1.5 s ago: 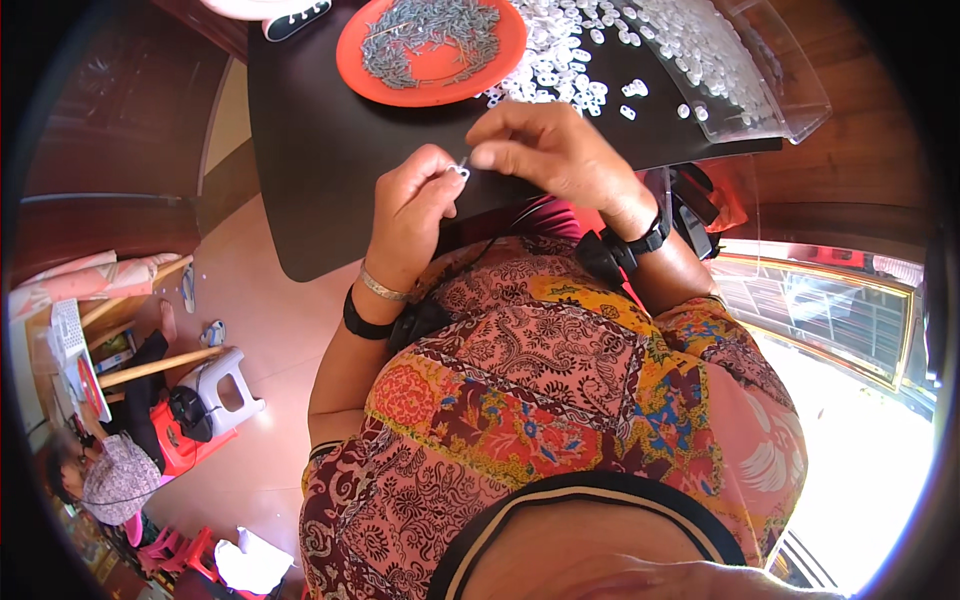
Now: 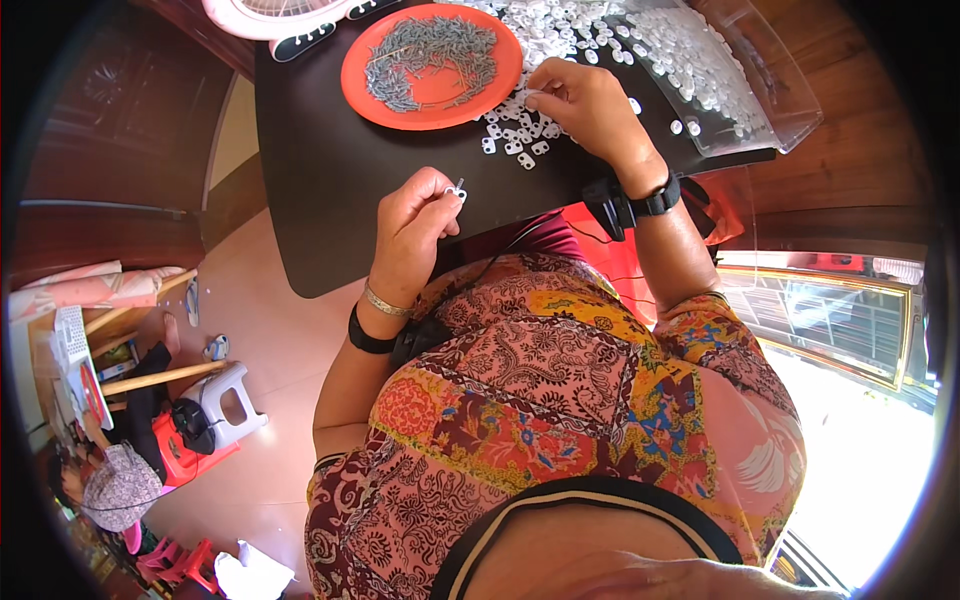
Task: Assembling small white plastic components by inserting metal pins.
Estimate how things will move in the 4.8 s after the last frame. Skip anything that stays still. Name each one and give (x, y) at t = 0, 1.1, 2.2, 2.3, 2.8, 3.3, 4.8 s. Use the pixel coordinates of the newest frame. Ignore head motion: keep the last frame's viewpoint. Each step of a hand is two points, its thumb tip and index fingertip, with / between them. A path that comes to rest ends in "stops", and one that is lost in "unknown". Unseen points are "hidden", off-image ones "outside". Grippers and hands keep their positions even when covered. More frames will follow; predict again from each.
white plastic two-hole piece: (525, 96) (460, 152) (439, 182) (440, 178) (450, 163) (447, 166) (443, 181)
right hand: (536, 101)/(532, 85) (465, 141)/(440, 127) (450, 190)/(439, 182) (449, 179)/(438, 178) (459, 159)/(442, 154) (462, 163)/(447, 155) (455, 204)/(444, 180)

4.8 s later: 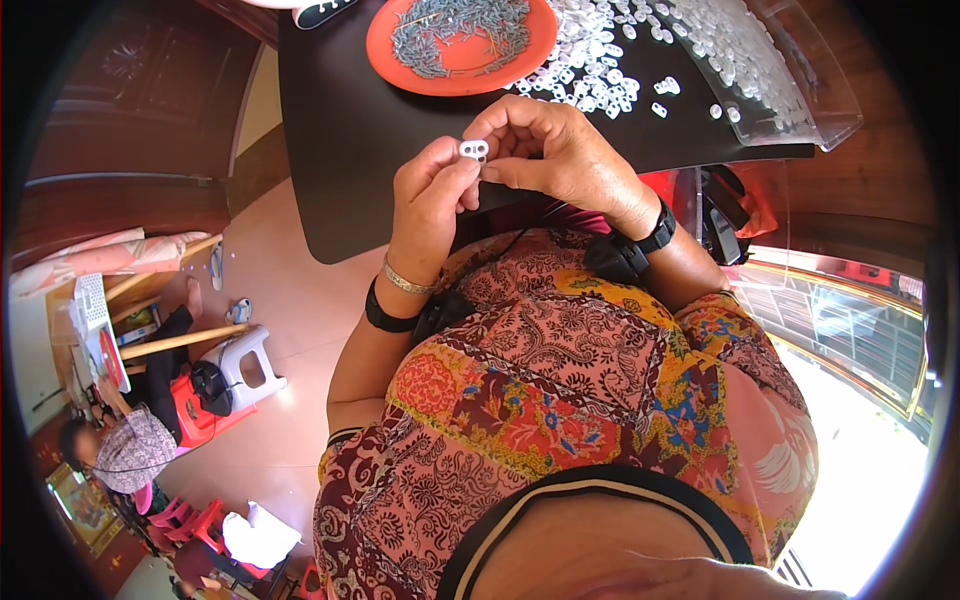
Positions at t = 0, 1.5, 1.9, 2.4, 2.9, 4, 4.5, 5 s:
white plastic two-hole piece: (474, 148) (481, 154) (487, 160) (491, 164) hidden hidden hidden hidden
white plastic two-hole piece: (658, 109) (658, 109) (658, 109) (658, 109) (658, 109) (659, 99) (499, 152) (444, 167)
left hand: (467, 158)/(476, 177) (461, 151)/(476, 177) (464, 160)/(480, 183) (468, 161)/(483, 186) (481, 158)/(497, 177) (472, 155)/(490, 175) (494, 152)/(504, 166) (458, 161)/(472, 171)
right hand: (486, 172)/(475, 147) (483, 179)/(479, 152) (484, 176)/(486, 162) (484, 179)/(487, 166) outside (662, 101)/(668, 96) (520, 155)/(522, 151) (480, 152)/(479, 148)

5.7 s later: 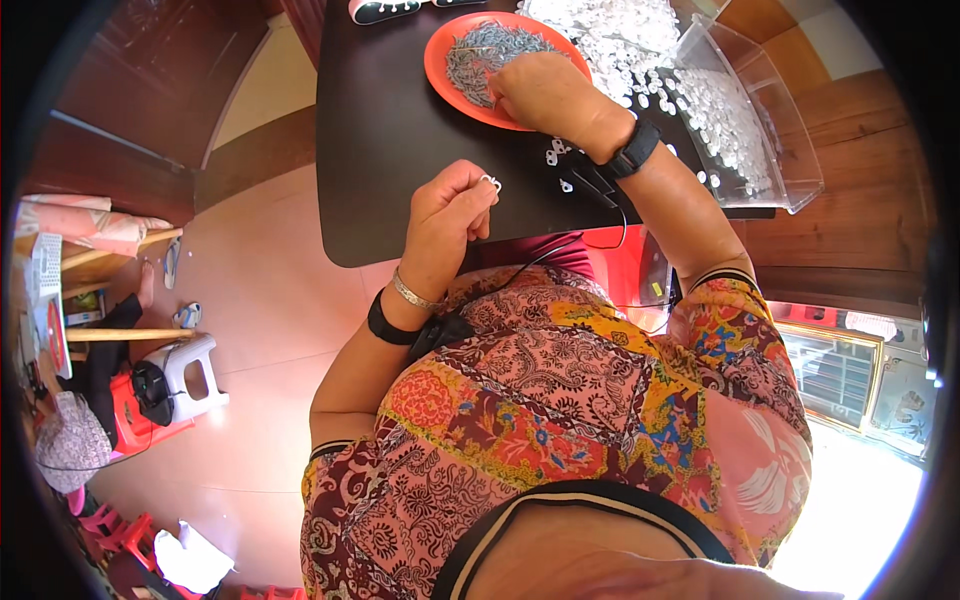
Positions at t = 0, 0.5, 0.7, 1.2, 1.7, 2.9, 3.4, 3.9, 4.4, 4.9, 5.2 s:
white plastic two-hole piece: (490, 183) (500, 185) (505, 186) (515, 188) (514, 192) (513, 193) (515, 195) (518, 188) (508, 192) stops
small metal pin: hidden (510, 107) (525, 146) (511, 183) (511, 188) (505, 190) (507, 190) (506, 182) stops
white plastic two-hole piece: hidden hidden hidden hidden hidden hidden hidden hidden (679, 164) (657, 155) (649, 148)
left hand: (486, 182)/(489, 203) (493, 184)/(493, 203) (495, 185)/(495, 204) (499, 190)/(500, 207) (501, 194)/(499, 211) (501, 199)/(499, 212) (500, 195)/(499, 214) (497, 187)/(496, 207) (489, 191)/(489, 210) stops
right hand: (508, 97)/(505, 95) (530, 109)/(526, 104) (539, 154)/(523, 143) (520, 174)/(514, 181) (516, 178)/(515, 188) (516, 189)/(522, 193) (520, 188)/(524, 191) (690, 148)/(692, 144) (684, 162)/(681, 153) (659, 157)/(665, 150) (653, 157)/(658, 149)

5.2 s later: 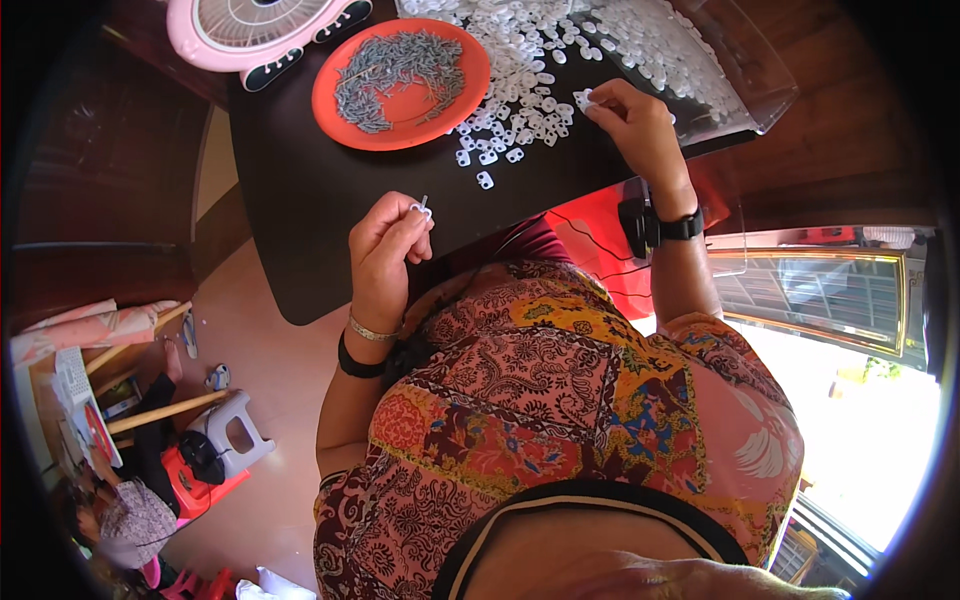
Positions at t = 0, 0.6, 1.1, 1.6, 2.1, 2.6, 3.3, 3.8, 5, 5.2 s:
white plastic two-hole piece: (585, 103) (422, 189) (411, 193) (426, 183) (423, 181) (425, 186) (422, 199) (421, 191) (430, 203) (427, 206)
right hand: (591, 111)/(595, 101) (438, 190)/(418, 175) (423, 194)/(401, 184) (436, 181)/(413, 167) (432, 177)/(414, 172) (434, 181)/(416, 176) (435, 197)/(418, 193) (431, 215)/(414, 182) (426, 219)/(420, 199) (425, 222)/(419, 208)

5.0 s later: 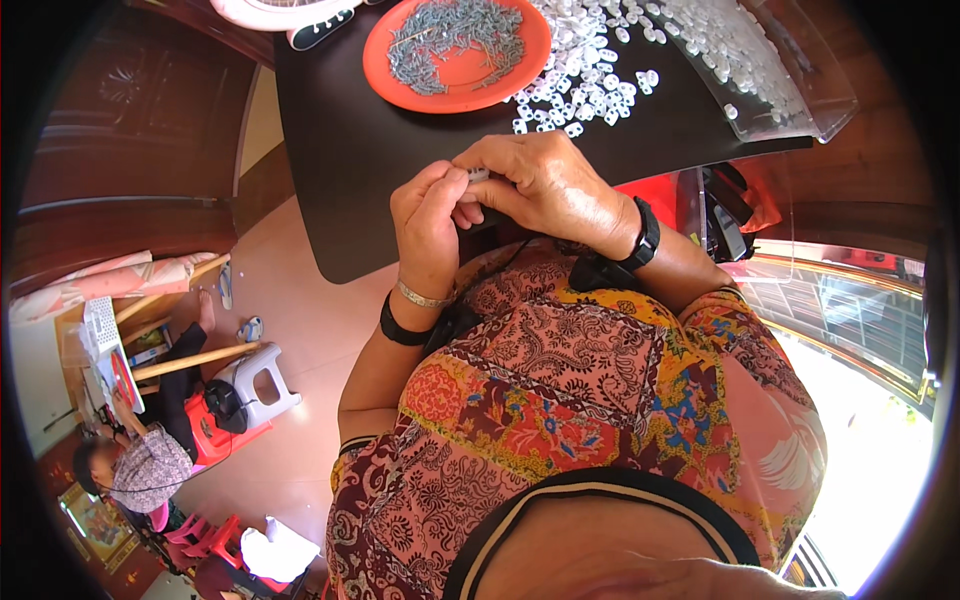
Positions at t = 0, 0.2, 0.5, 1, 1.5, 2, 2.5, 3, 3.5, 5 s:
white plastic two-hole piece: hidden hidden hidden hidden hidden hidden (571, 74) (496, 188) (485, 185) (475, 173)

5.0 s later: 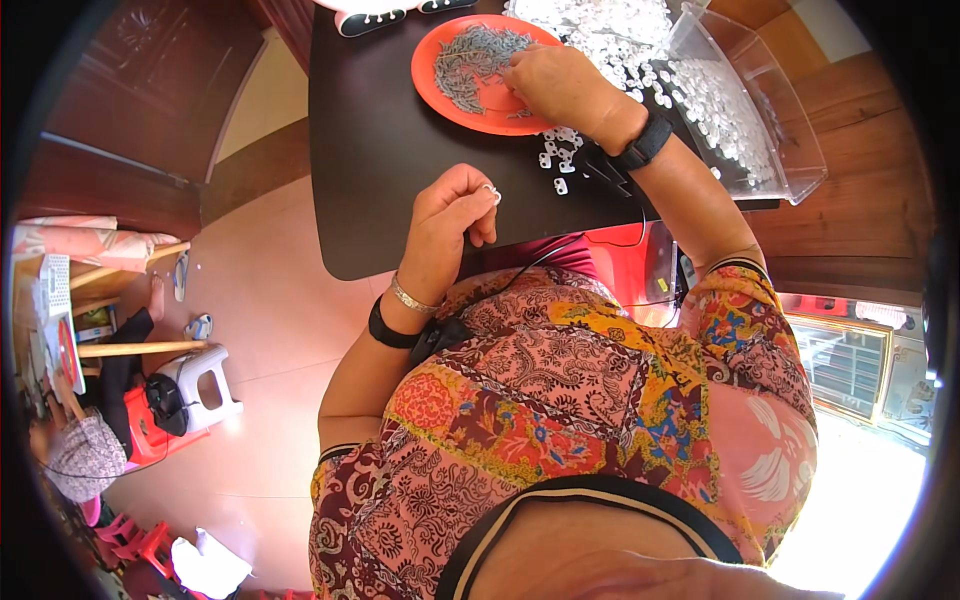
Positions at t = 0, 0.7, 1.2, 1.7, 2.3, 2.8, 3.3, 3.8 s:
small metal pin: hidden (529, 98) (512, 180) (497, 191) stops
right hand: (519, 84)/(526, 84) (529, 89)/(529, 85) (522, 171)/(516, 175) (503, 189)/(503, 194) (503, 188)/(508, 193) (531, 172)/(526, 164) (627, 133)/(627, 126) (616, 125)/(618, 121)

